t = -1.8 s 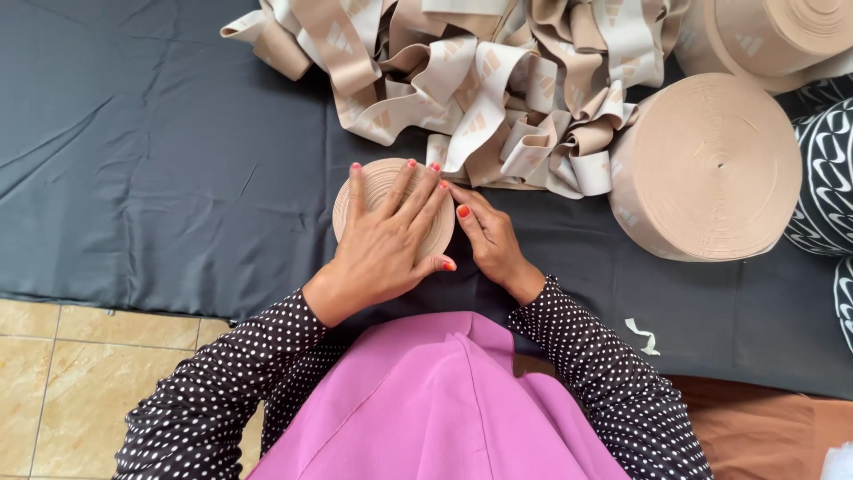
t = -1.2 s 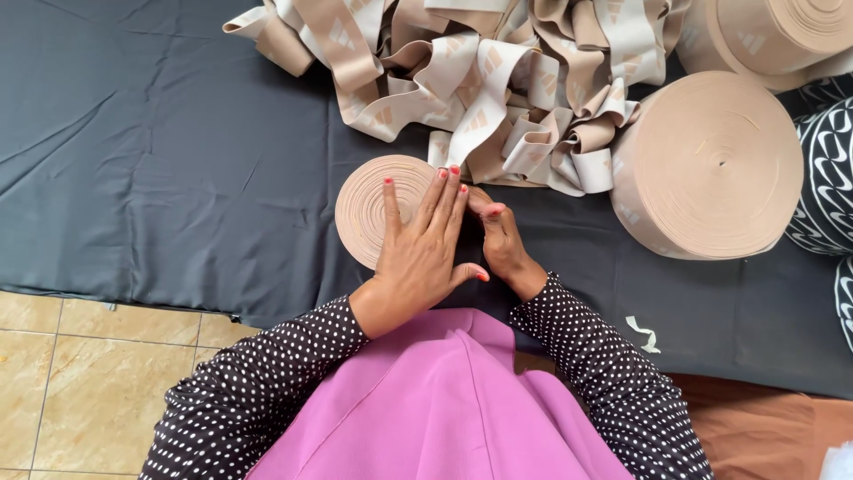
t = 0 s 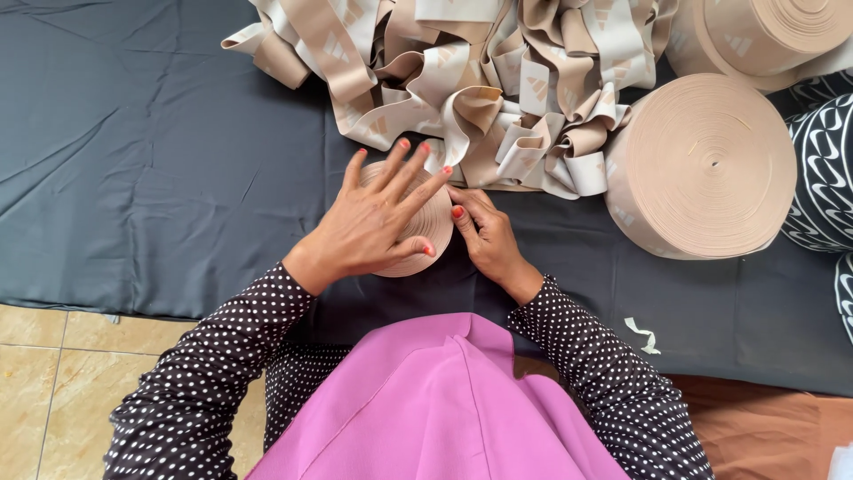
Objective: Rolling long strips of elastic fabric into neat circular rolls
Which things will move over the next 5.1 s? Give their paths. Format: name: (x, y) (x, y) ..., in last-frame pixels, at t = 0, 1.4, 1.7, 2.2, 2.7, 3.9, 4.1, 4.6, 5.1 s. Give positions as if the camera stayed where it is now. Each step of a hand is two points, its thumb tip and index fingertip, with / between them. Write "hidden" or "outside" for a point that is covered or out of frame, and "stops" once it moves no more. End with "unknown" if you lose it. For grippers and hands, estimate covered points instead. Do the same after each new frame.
left hand: (440, 263)/(447, 173) (433, 283)/(446, 188) (443, 261)/(447, 185) (445, 266)/(430, 182) (421, 289)/(447, 199) (422, 292)/(437, 199) (416, 296)/(439, 202) (434, 269)/(442, 189) (425, 274)/(431, 196)
right hand: (454, 210)/(445, 188) (461, 214)/(438, 188) (469, 215)/(440, 187) (468, 215)/(438, 182) (461, 214)/(436, 187) (464, 214)/(436, 185) stops

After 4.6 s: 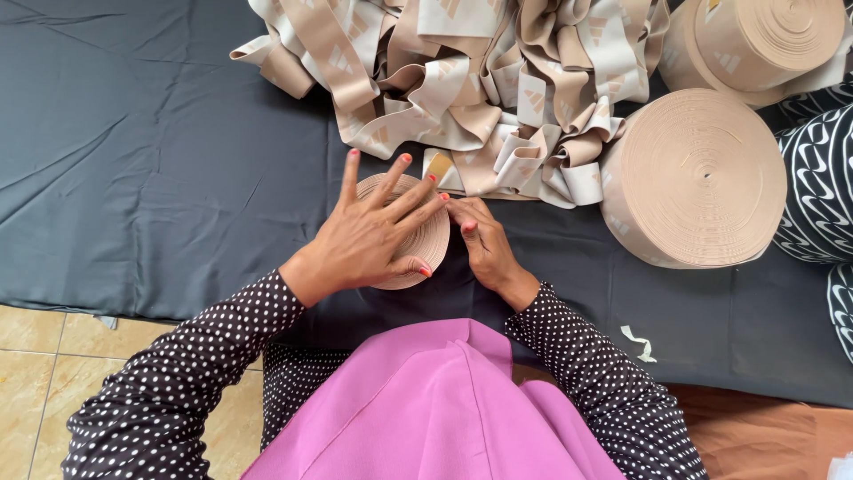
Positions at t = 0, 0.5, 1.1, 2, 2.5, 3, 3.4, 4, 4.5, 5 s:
small beige elastic roll: (395, 231) (399, 231) (396, 227) (393, 227) (386, 226) (389, 228) (392, 227) (399, 221) (397, 220) (411, 222)
left hand: (435, 277)/(444, 197) (426, 282)/(433, 204) (440, 283)/(440, 202) (432, 265)/(436, 189) (437, 270)/(445, 188) (441, 256)/(445, 193) (444, 248)/(454, 179) (376, 207)/(347, 144) (330, 213)/(346, 158) (331, 224)/(350, 141)
right hand: (472, 224)/(438, 199) (472, 224)/(437, 194) (465, 226)/(434, 191) (444, 239)/(437, 192) (448, 241)/(438, 189) (438, 250)/(444, 195) (429, 279)/(456, 193) (406, 305)/(442, 188) (376, 310)/(379, 204) (398, 272)/(419, 200)

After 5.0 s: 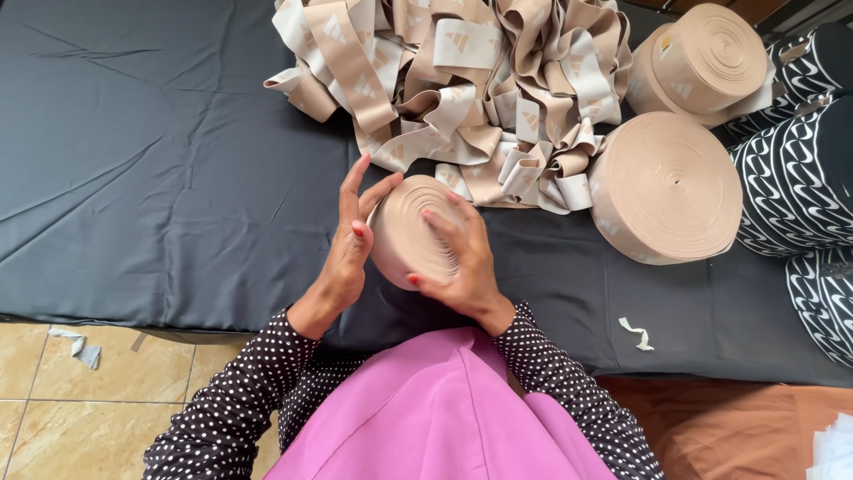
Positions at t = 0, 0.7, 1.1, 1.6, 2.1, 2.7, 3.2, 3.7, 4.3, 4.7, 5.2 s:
small beige elastic roll: (418, 233) (493, 224) (610, 177) (796, 43) (756, 23) (763, 15) (776, 15) (767, 36) stops
pile of loose beige elastic strips: (461, 96) (461, 96) (461, 96) (461, 96) (461, 96) (461, 96) (461, 96) (461, 96) (461, 96) (492, 78) (487, 78)
left hand: (356, 229)/(366, 157) (365, 218)/(385, 172) (474, 294)/(470, 241) (478, 311)/(479, 265) (479, 312)/(481, 264) (480, 310)/(482, 263) (479, 310)/(481, 263) (481, 306)/(482, 260) (474, 291)/(478, 251) (423, 182)/(408, 129) (387, 164)/(388, 144)
right hand: (409, 281)/(427, 212) (567, 229)/(519, 195) (674, 206)/(647, 174) (796, 20)/(842, 11) (726, 19)/(777, 13) (726, 13)/(793, 7) outside outside (522, 175)/(548, 137) (468, 221)/(460, 215) (419, 255)/(415, 239)

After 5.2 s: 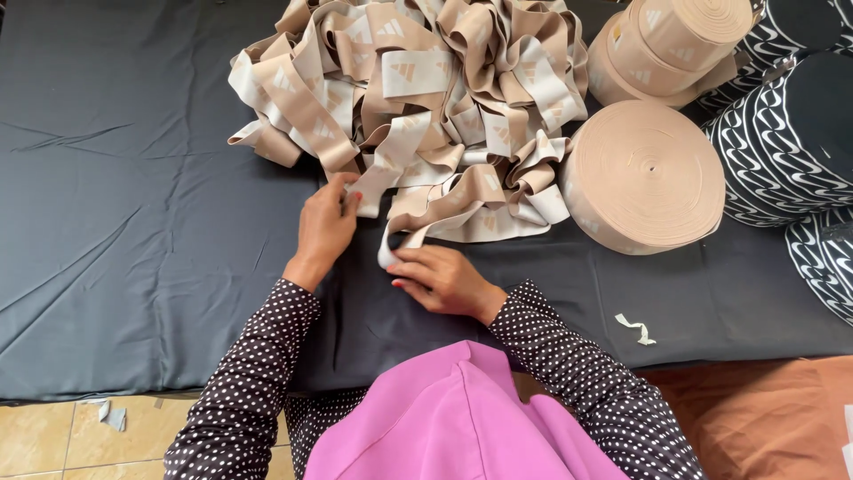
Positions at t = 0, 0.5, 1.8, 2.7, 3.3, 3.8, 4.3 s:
pile of loose beige elastic strips: (420, 109) (418, 112) (432, 120) (405, 126) (405, 127) (349, 121) (312, 119)
left hand: (359, 197)/(356, 179) (234, 197)/(237, 194) (398, 210)/(411, 212) (222, 121)/(161, 78) (413, 188)/(393, 115) (251, 145)/(267, 120) (243, 179)/(227, 117)
right hand: (395, 283)/(388, 268) (485, 187)/(515, 158) (468, 205)/(476, 171) (483, 194)/(477, 170) (487, 196)/(479, 170) (425, 265)/(419, 212) (532, 164)/(530, 153)

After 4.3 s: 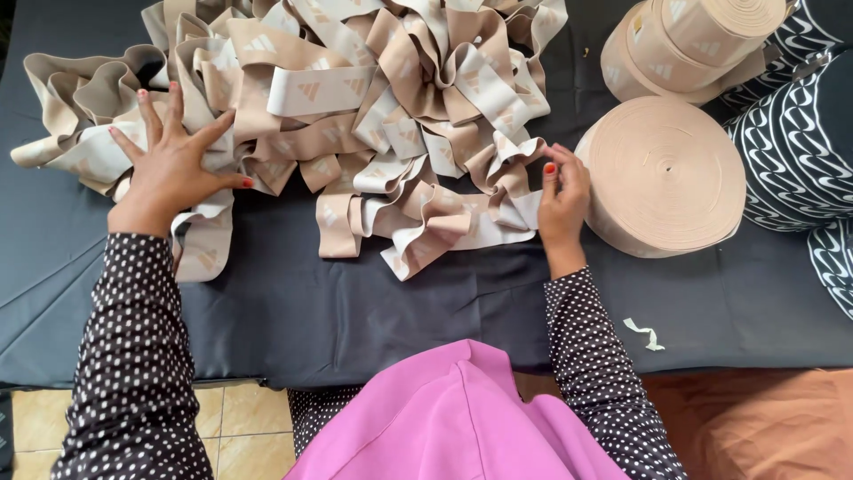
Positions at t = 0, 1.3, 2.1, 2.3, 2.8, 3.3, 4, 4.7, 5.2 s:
pile of loose beige elastic strips: (320, 117) (309, 137) (299, 138) (306, 136) (320, 141) (322, 138) (330, 148) (321, 156) (318, 161)
left hand: (250, 178)/(234, 115) (262, 183)/(265, 186) (311, 181)/(306, 160) (412, 243)/(384, 158) (391, 310)/(409, 281) (394, 305)/(404, 272) (398, 289)/(410, 231) (313, 267)/(330, 254) (304, 211)/(317, 189)
right hand: (545, 165)/(543, 154) (616, 156)/(606, 140) (607, 175)/(526, 138) (568, 177)/(521, 142) (484, 265)/(472, 251) (484, 144)/(479, 137) (415, 335)/(390, 310) (398, 252)/(389, 203) (362, 355)/(337, 304)

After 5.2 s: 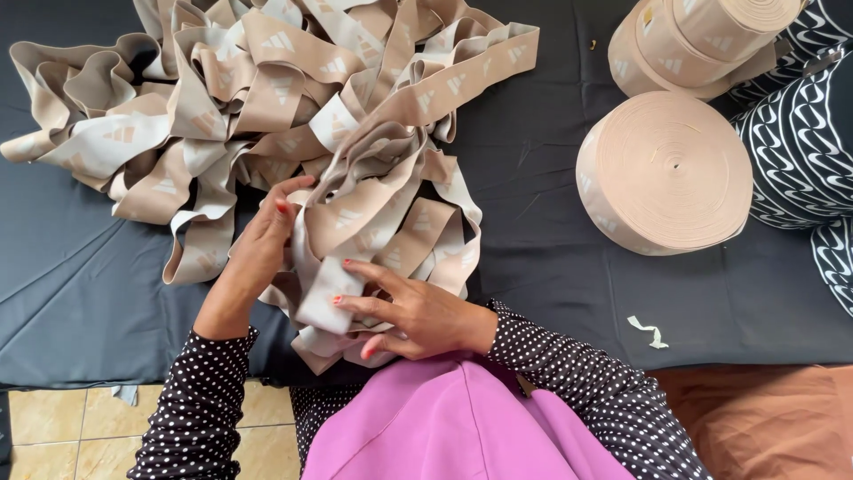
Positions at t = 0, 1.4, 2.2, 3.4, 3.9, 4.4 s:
pile of loose beige elastic strips: (313, 153) (333, 171) (340, 174) (399, 139) (406, 131) (387, 126)
left hand: (298, 205)/(312, 182) (405, 256)/(400, 241) (425, 299)/(443, 268) (524, 231)/(533, 195) (452, 236)/(463, 193) (323, 113)/(322, 79)
right hand: (359, 353)/(333, 302) (562, 257)/(548, 209) (536, 319)/(542, 242) (804, 136)/(824, 98) outside unknown

